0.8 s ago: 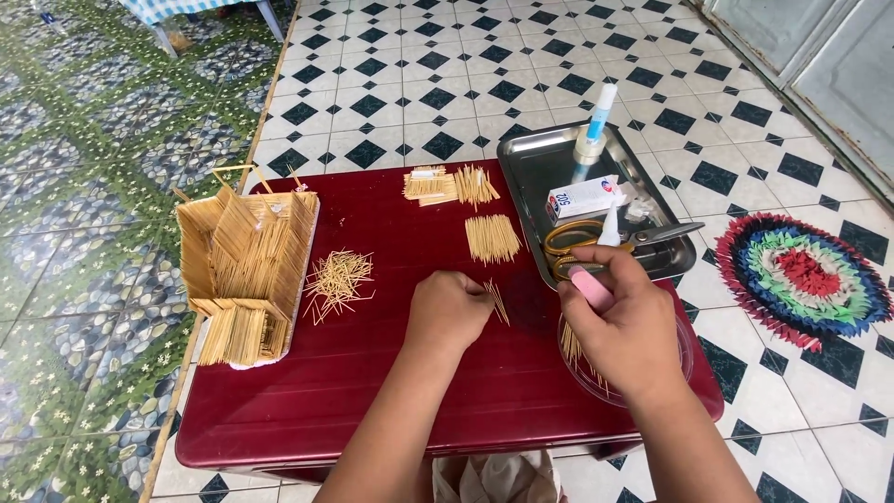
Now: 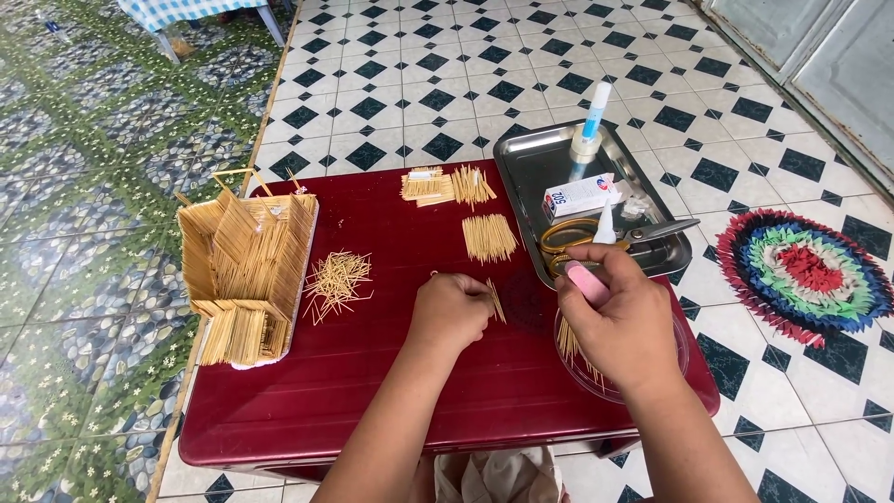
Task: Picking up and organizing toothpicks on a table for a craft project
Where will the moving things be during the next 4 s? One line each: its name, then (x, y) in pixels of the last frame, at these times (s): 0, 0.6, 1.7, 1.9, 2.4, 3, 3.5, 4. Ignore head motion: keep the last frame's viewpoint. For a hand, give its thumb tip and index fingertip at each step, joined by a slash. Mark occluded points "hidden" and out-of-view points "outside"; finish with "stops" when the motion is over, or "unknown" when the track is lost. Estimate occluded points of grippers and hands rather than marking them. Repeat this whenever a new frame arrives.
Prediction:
pink nail clipper: (587, 282) (614, 275) (571, 316) (517, 327) (514, 355) (580, 302) (457, 351) (458, 338)
single toothpick: hidden hidden (559, 363) (499, 364) (407, 336) (419, 343) (434, 357) (442, 374)
small bunch of toothpicks: (496, 300) (496, 300) (464, 298) stops
left hand: (484, 297)/(498, 299) (487, 303)/(502, 303) (414, 346)/(427, 341) (434, 353)/(445, 350) (409, 330)/(420, 339) (422, 346)/(430, 338) (437, 357)/(447, 362) (446, 379)/(455, 376)
right hand: (565, 285)/(571, 260) (595, 281)/(598, 264) (551, 332)/(567, 350) (492, 344)/(525, 358) (498, 375)/(520, 369) (555, 311)/(565, 321) (466, 357)/(452, 361) (467, 349)/(468, 363)

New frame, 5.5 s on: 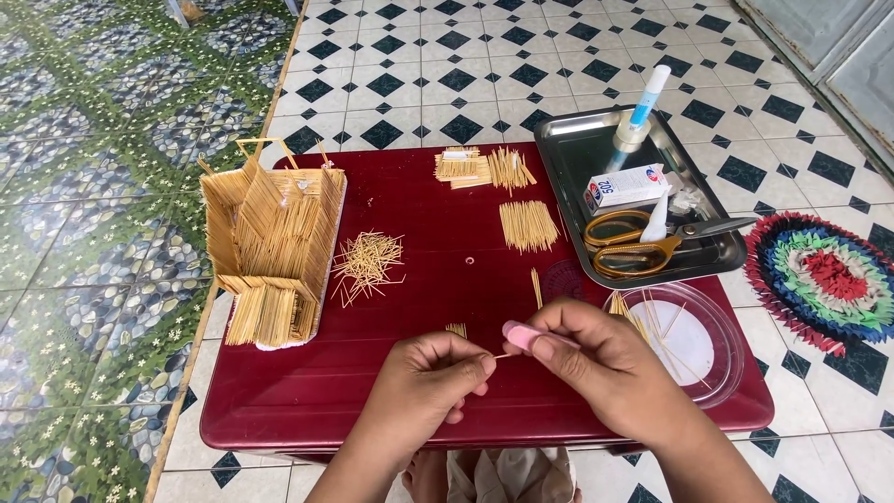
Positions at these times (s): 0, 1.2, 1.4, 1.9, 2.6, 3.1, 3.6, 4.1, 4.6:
pink nail clipper: (524, 335) (522, 330) (509, 338) (536, 309) (535, 363) (534, 366) stops
left hand: (493, 363)/(493, 368) (500, 368)/(512, 378) (496, 368)/(511, 380) (495, 366)/(509, 376) (497, 360)/(509, 365) (506, 365)/(507, 378) stops
right hand: (532, 344)/(514, 343) (522, 336)/(537, 362) (516, 346)/(522, 365) (535, 314)/(533, 328) (498, 410)/(494, 317) (499, 411)/(493, 323) stops

